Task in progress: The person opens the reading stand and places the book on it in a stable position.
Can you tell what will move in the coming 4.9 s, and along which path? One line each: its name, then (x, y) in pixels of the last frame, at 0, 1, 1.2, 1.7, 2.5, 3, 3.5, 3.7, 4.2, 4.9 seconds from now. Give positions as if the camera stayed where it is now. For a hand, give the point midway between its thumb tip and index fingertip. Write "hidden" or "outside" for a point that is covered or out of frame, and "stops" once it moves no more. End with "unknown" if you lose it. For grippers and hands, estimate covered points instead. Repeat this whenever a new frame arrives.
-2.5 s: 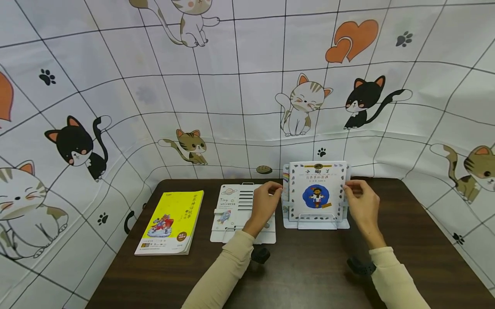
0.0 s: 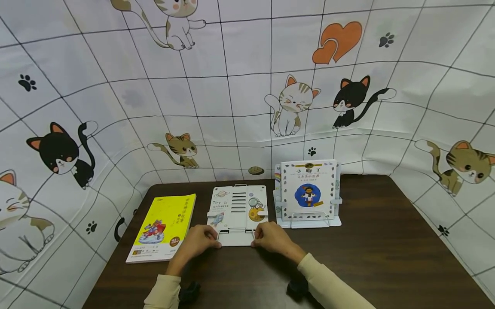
white folding reading stand with space cartoons: (238, 214) (237, 215) (237, 214) (237, 214) (234, 215) (231, 210) (229, 206) (228, 205) (228, 206) (225, 208)
left hand: (217, 240) (213, 240) (207, 225) (206, 208) (204, 207) (203, 203) (198, 198) (198, 198) (198, 195) (196, 191)
right hand: (251, 242) (252, 233) (256, 216) (256, 212) (253, 211) (252, 207) (257, 198) (258, 192) (256, 194) (253, 202)

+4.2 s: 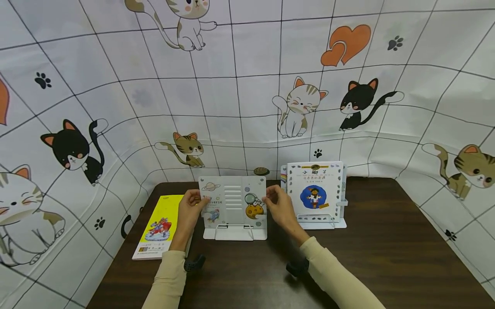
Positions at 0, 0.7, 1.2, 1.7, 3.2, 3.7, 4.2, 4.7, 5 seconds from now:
white folding reading stand with space cartoons: (234, 206) (231, 208) (226, 212) (225, 216) (225, 212) (225, 214) (226, 214) (228, 211) (229, 206)
left hand: (204, 194) (202, 190) (204, 182) (214, 176) (219, 207) (218, 210) (218, 213) (211, 210) (202, 202)
right hand: (261, 195) (258, 202) (243, 217) (224, 229) (215, 221) (231, 181) (230, 165) (237, 165) (243, 163)

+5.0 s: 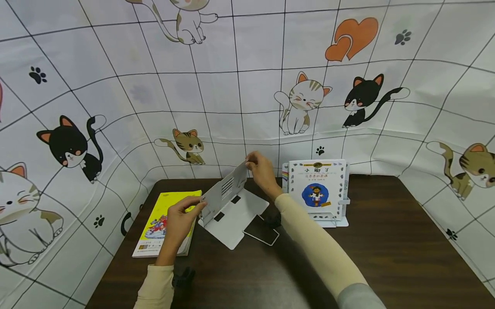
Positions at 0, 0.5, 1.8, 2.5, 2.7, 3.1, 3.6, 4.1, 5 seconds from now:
white folding reading stand with space cartoons: (230, 204) (235, 199) (241, 195) stops
left hand: (203, 200) (201, 182) (208, 174) (208, 175) stops
right hand: (243, 161) (255, 163) (242, 230) (243, 254) (244, 256) (242, 254) (236, 237) (236, 214) (249, 212)

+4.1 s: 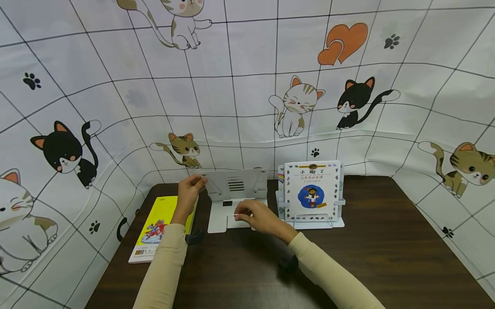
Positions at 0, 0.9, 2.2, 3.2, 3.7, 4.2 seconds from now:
left hand: (204, 179) (204, 182) (203, 189) (203, 189) (202, 193) (202, 198)
right hand: (233, 217) (245, 215) (249, 212) (261, 183) (260, 181) (258, 176)

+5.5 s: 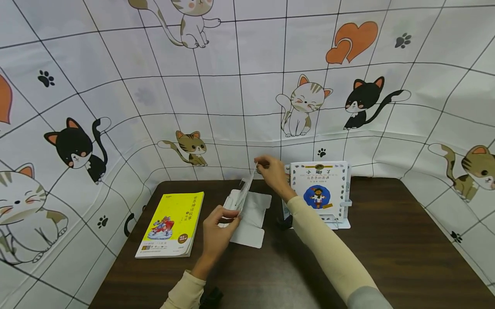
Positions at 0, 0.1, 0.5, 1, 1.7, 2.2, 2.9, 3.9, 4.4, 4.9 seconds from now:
left hand: (238, 214) (242, 215) (256, 217) (262, 223) (235, 186) (230, 172) (234, 177) (225, 178) (221, 178) (218, 180)
right hand: (254, 163) (252, 162) (244, 162) (240, 164) (259, 175) (263, 202) (258, 214) (262, 210) (263, 205) (267, 197)

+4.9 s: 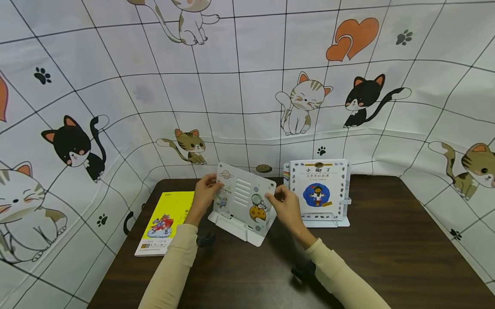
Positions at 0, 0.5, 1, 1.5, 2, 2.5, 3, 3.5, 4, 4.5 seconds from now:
right hand: (267, 195) (269, 183) (268, 180) stops

